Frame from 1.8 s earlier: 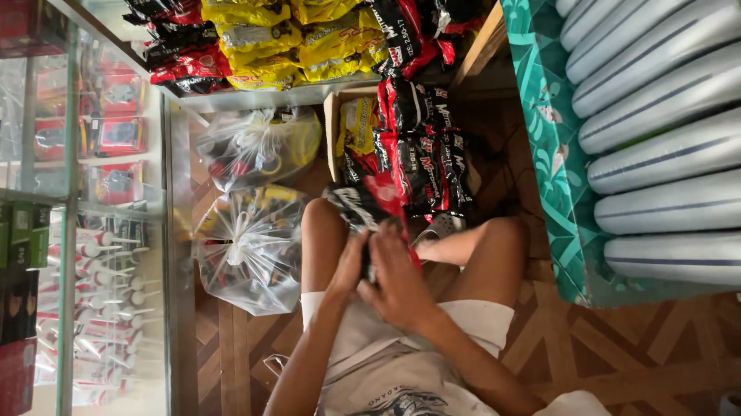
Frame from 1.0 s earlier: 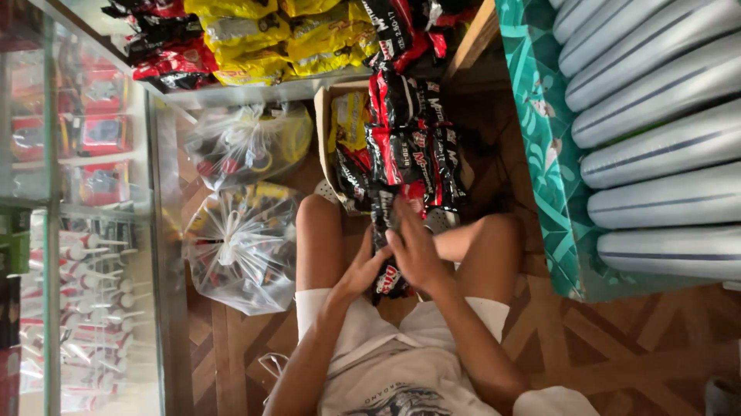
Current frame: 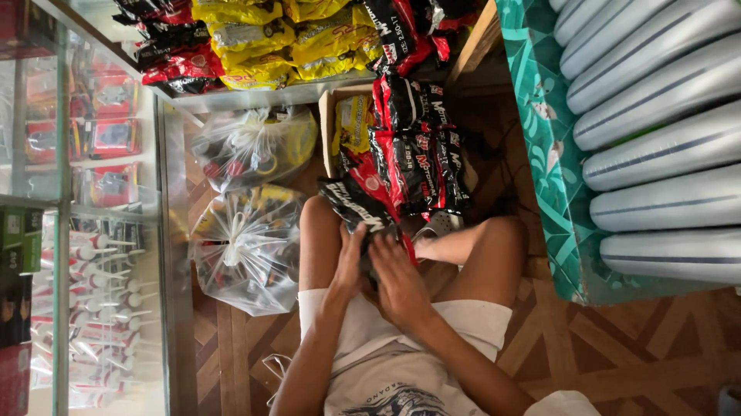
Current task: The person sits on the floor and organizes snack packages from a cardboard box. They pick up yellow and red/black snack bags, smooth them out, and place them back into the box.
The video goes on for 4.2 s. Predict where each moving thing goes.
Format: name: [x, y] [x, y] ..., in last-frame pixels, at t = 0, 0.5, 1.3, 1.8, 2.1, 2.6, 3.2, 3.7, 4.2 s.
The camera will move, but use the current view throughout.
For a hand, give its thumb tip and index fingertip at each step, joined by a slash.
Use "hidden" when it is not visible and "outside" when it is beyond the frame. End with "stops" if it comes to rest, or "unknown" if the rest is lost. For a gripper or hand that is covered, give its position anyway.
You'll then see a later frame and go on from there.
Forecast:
red and black plastic package: [366, 214] [386, 226] [411, 229] [389, 225] [393, 249] [368, 223] [371, 224] [379, 234] [384, 235]
small dark gray cloth: [376, 244] hidden hidden [379, 259] [404, 197] [395, 208] [383, 222] hidden hidden
left hand: [362, 228]/[354, 213] [381, 238]/[365, 217] [383, 231]/[387, 218] [389, 241]/[379, 219] [391, 249]/[388, 228] [351, 229]/[374, 227] [362, 240]/[379, 235] [363, 240]/[375, 232] [372, 232]/[368, 224]
right hand: [383, 280]/[373, 246] [399, 250]/[413, 217] [416, 248]/[418, 231] [374, 296]/[392, 248] [390, 232]/[402, 194] [378, 295]/[389, 256] [363, 278]/[366, 239] [385, 285]/[410, 237] [372, 282]/[400, 244]

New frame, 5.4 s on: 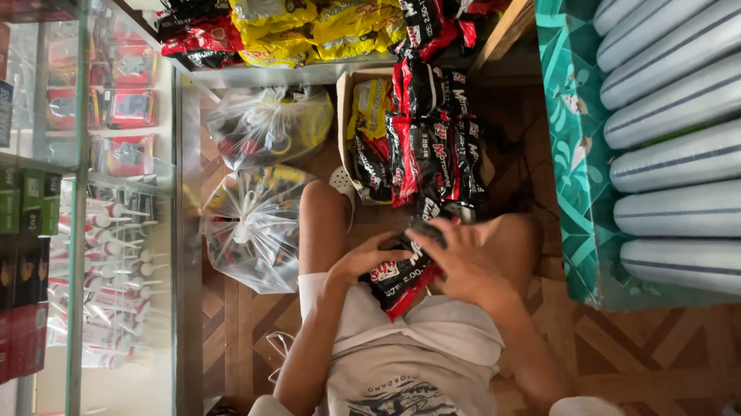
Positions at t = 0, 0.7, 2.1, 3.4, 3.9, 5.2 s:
red and black plastic package: [408, 266] [400, 233] [377, 93] [365, 102] stops
red and black package marked 3.00-14: [423, 156] [423, 156] [423, 156] [402, 165] [388, 221] [389, 238]
left hand: [405, 254]/[399, 234] [346, 212]/[378, 204] [363, 162]/[347, 147] [378, 169]/[373, 156] [383, 212]/[387, 203] [386, 236]/[389, 216]
right hand: [435, 280]/[410, 230] [407, 249]/[418, 214] [369, 93]/[393, 82] [384, 166]/[405, 145] [379, 189]/[396, 159] [380, 234]/[394, 191]

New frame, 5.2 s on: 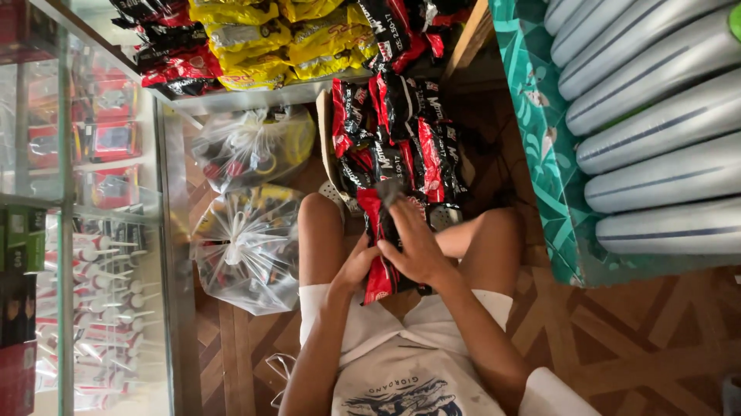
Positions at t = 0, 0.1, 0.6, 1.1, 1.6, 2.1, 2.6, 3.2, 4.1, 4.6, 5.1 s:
red and black package marked 3.00-14: [389, 246] [390, 246] [382, 230] [371, 224] [377, 230] [385, 235] [390, 229] [387, 240] [370, 234] [391, 257] [376, 242]
small dark gray cloth: [391, 193] [379, 200] [372, 239] [401, 228] [378, 220] hidden hidden [388, 197] [404, 201] [415, 204] [394, 229]
left hand: [386, 244]/[387, 224] [384, 245]/[386, 223] [348, 218]/[384, 221] [371, 226]/[369, 212] [357, 225]/[369, 221] [383, 232]/[385, 219] [403, 238]/[362, 205] [385, 238]/[388, 220] [362, 247]/[381, 244] [388, 272]/[401, 250] [370, 255]/[390, 246]
right hand: [380, 241]/[390, 199] [384, 232]/[394, 194] [364, 307]/[373, 258] [388, 278]/[415, 230] [359, 292]/[365, 239] [404, 274]/[408, 237] [395, 264]/[414, 235] [372, 250]/[387, 205] [387, 277]/[402, 243] [392, 246]/[405, 202] [362, 291]/[381, 236]

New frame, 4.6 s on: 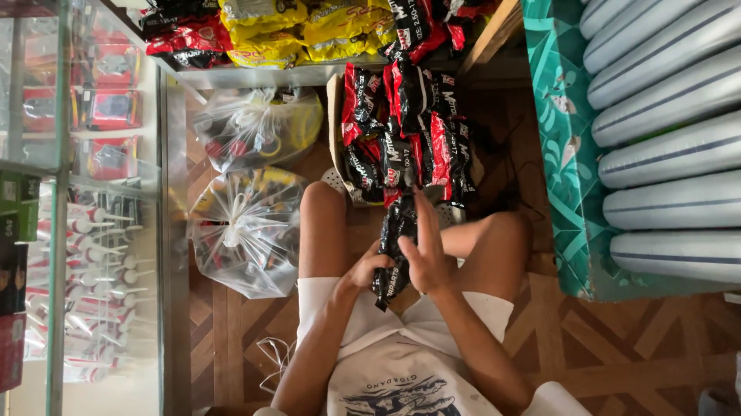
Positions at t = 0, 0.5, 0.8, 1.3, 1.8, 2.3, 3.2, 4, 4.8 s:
red and black package marked 3.00-14: [396, 248] [380, 232] [393, 234] [408, 221] [398, 222] [393, 222] [368, 85] [364, 100] [364, 100]
small dark gray cloth: [428, 196] [405, 220] [416, 218] [432, 215] [444, 213] hidden hidden hidden hidden
left hand: [391, 263]/[405, 242] [373, 245]/[393, 237] [383, 240]/[399, 235] [391, 219]/[365, 199] [399, 231]/[389, 215] [392, 230]/[375, 214] [352, 155]/[337, 147] [380, 174]/[369, 162] [378, 190]/[378, 183]
right hand: [403, 238]/[418, 193] [369, 281]/[392, 226] [408, 246]/[423, 216] [427, 234]/[422, 216] [450, 217]/[445, 207] [383, 252]/[407, 216] [351, 96]/[393, 69] [442, 149]/[485, 139] [424, 149]/[446, 128]

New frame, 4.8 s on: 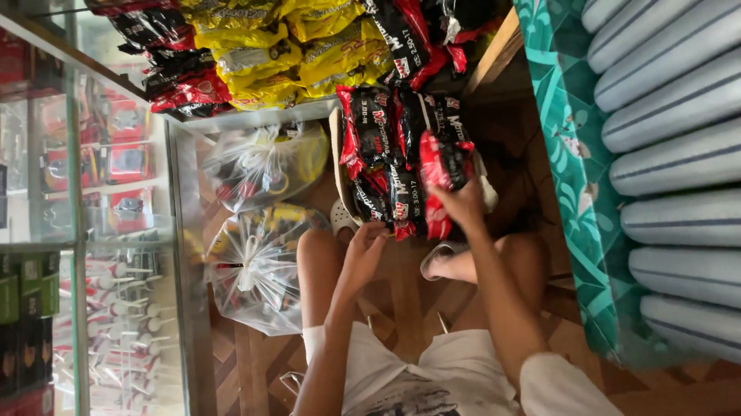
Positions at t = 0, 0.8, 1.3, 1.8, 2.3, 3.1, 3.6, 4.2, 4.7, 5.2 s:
long red and black package: [447, 179] [397, 286] [407, 305] [407, 309] [416, 312] [412, 298] [410, 309] [414, 307] [416, 301] [410, 309]
small dark gray cloth: hidden [405, 269] [415, 265] [416, 268] [424, 268] [453, 250] [415, 280] [431, 277] [472, 244] [425, 266]
left hand: [385, 235]/[385, 225] [383, 274]/[400, 271] [394, 276]/[412, 267] [398, 278]/[410, 269] [405, 281]/[427, 286] [395, 268]/[422, 276] [401, 277]/[419, 281] [402, 280]/[422, 279] [398, 275]/[425, 279] [402, 279]/[424, 282]
right hand: [430, 186]/[451, 162] [387, 336]/[399, 289] [400, 298]/[411, 256] [401, 310]/[410, 268] [432, 296]/[419, 272] [452, 274]/[452, 252] [409, 300]/[414, 274] [427, 291]/[426, 265] [489, 263]/[486, 255] [423, 285]/[417, 270]

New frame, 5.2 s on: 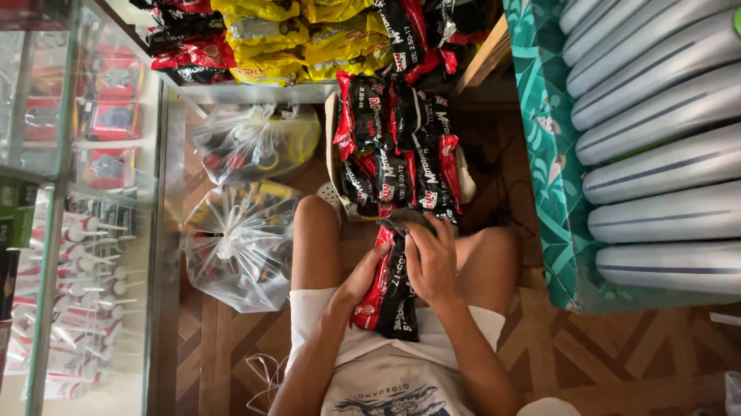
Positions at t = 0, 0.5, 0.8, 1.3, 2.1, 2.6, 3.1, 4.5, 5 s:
long red and black package: [390, 280] [398, 269] [388, 266] [382, 262] [375, 258] [378, 247] [398, 254] [374, 263] [392, 291]
small dark gray cloth: [411, 222] [425, 213] [415, 217] [397, 225] [399, 233] [434, 256] hidden hidden hidden
left hand: [387, 244]/[407, 250] [388, 244]/[400, 257] [376, 232]/[399, 241] [369, 244]/[380, 229] [368, 240]/[384, 237] [359, 229]/[367, 222] [385, 231]/[371, 211] [376, 250]/[393, 256] [395, 263]/[407, 267]
right hand: [408, 239]/[404, 226] [435, 227]/[433, 226] [406, 252]/[414, 233] [358, 282]/[372, 239] [362, 289]/[373, 248] [458, 246]/[448, 239] [408, 269]/[410, 235] [364, 295]/[387, 235] [382, 220]/[395, 189]

